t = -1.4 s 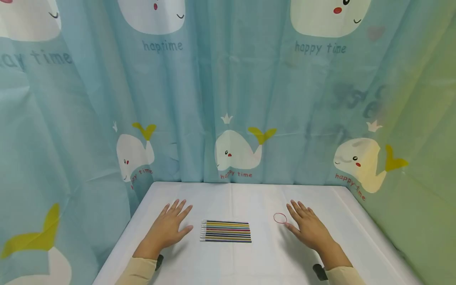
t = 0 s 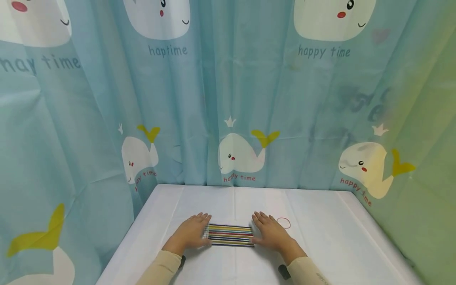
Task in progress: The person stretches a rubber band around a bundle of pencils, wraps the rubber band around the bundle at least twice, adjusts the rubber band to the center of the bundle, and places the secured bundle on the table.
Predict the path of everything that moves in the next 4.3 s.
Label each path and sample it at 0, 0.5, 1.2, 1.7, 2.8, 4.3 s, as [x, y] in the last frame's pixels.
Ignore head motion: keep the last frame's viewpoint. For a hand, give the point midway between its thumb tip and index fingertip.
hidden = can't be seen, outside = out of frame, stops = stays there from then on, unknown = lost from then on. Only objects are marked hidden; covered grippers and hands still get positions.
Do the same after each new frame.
bundle of colored pencils: [230, 235] [229, 235] [228, 237] [227, 239] [228, 240] [233, 208]
left hand: [210, 230] [212, 232] [216, 238] [214, 241] [218, 244] [226, 204]
right hand: [252, 229] [242, 234] [239, 235] [240, 240] [240, 245] [242, 209]

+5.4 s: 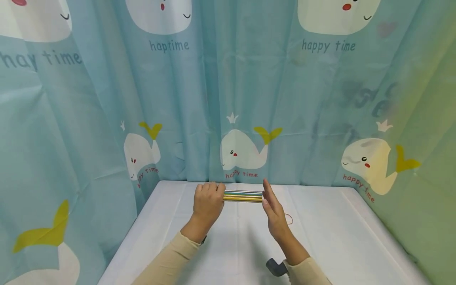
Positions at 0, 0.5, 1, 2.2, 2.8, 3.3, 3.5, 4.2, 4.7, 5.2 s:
bundle of colored pencils: [236, 196] [238, 198] [238, 198] [228, 191] [226, 190] [227, 190] [227, 191] [236, 205] [238, 202] [238, 197]
red rubber band: [288, 219] [288, 219] [288, 219] [283, 218] [282, 217] [285, 215] [286, 217] [269, 210] [254, 206] [229, 203]
left hand: [220, 191] [225, 193] [222, 195] [211, 187] [209, 186] [210, 184] [211, 186] [222, 198] stops
right hand: [264, 191] [264, 188] [264, 187] [284, 223] [284, 221] [286, 211] [286, 211] [266, 204] [249, 208] [223, 239]

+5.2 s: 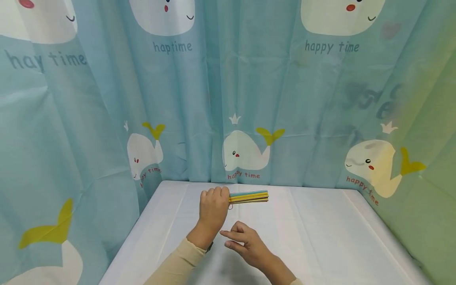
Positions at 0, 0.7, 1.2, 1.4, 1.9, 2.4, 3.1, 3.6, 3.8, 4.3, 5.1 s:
bundle of colored pencils: [239, 198] [244, 204] [242, 202] [239, 199] [241, 203] [241, 198] [241, 202] [242, 208] [248, 216] [241, 200] [242, 197]
red rubber band: [231, 203] [237, 205] [246, 202] [244, 208] [243, 217] [242, 215] [249, 205] [248, 209] [257, 214] [249, 209] [250, 199]
left hand: [223, 196] [228, 201] [230, 203] [228, 203] [228, 204] [229, 201] [228, 202] [230, 206] [236, 209] [228, 200] [229, 197]
right hand: [224, 240] [242, 211] [259, 210] [246, 222] [235, 236] [246, 227] [263, 209] [260, 202] [256, 203] [243, 233] [265, 203]

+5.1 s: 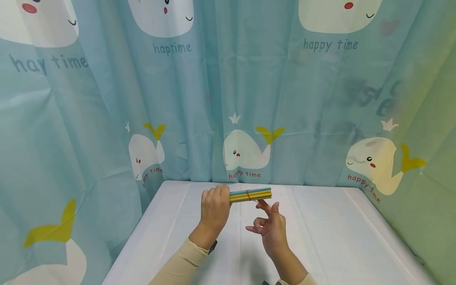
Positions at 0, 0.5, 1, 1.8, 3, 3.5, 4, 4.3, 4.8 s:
bundle of colored pencils: [242, 196] [243, 202] [243, 211] [245, 218] [246, 204] stops
red rubber band: [249, 197] [249, 203] [251, 213] [252, 220] [256, 205] [253, 206] [254, 203] [257, 206] [254, 204]
left hand: [229, 195] [227, 195] [230, 202] [235, 208] [231, 200] [233, 202] [230, 199] [235, 203] [234, 201]
right hand: [265, 201] [268, 202] [257, 208] [261, 206] [258, 206] [253, 207] [260, 205] [256, 207] [253, 206]

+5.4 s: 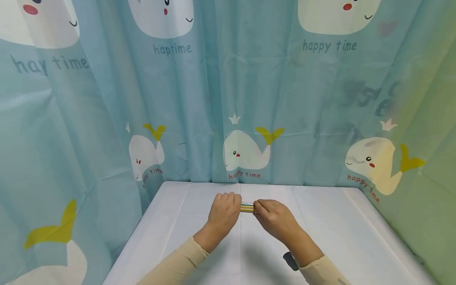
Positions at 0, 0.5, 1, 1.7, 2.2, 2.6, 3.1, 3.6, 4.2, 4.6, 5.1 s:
bundle of colored pencils: [247, 207] [245, 207] [245, 210] [245, 211] [245, 209] [247, 212] [245, 210] [245, 215] [242, 224] [240, 227] [240, 228]
red rubber band: [254, 207] [250, 207] [248, 210] [249, 211] [250, 209] [247, 209] [244, 210] [245, 215] [244, 224] [242, 228] [242, 228]
left hand: [234, 204] [233, 203] [233, 207] [233, 207] [233, 208] [240, 213] [231, 208] [234, 218] [231, 225] [229, 230] [228, 230]
right hand: [254, 208] [251, 207] [255, 212] [250, 212] [255, 212] [246, 214] [254, 211] [257, 220] [258, 230] [257, 233] [255, 232]

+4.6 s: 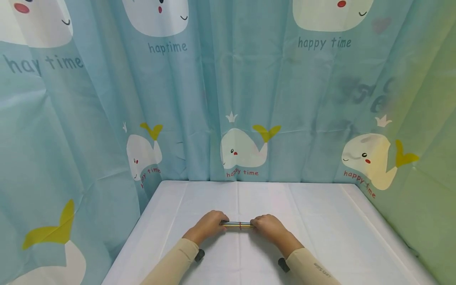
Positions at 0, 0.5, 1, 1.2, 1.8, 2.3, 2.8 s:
left hand: [227, 227] [226, 228] [225, 215] [224, 212] [216, 203] stops
right hand: [254, 230] [253, 229] [255, 218] [260, 214] [269, 207] [265, 207] [264, 207]

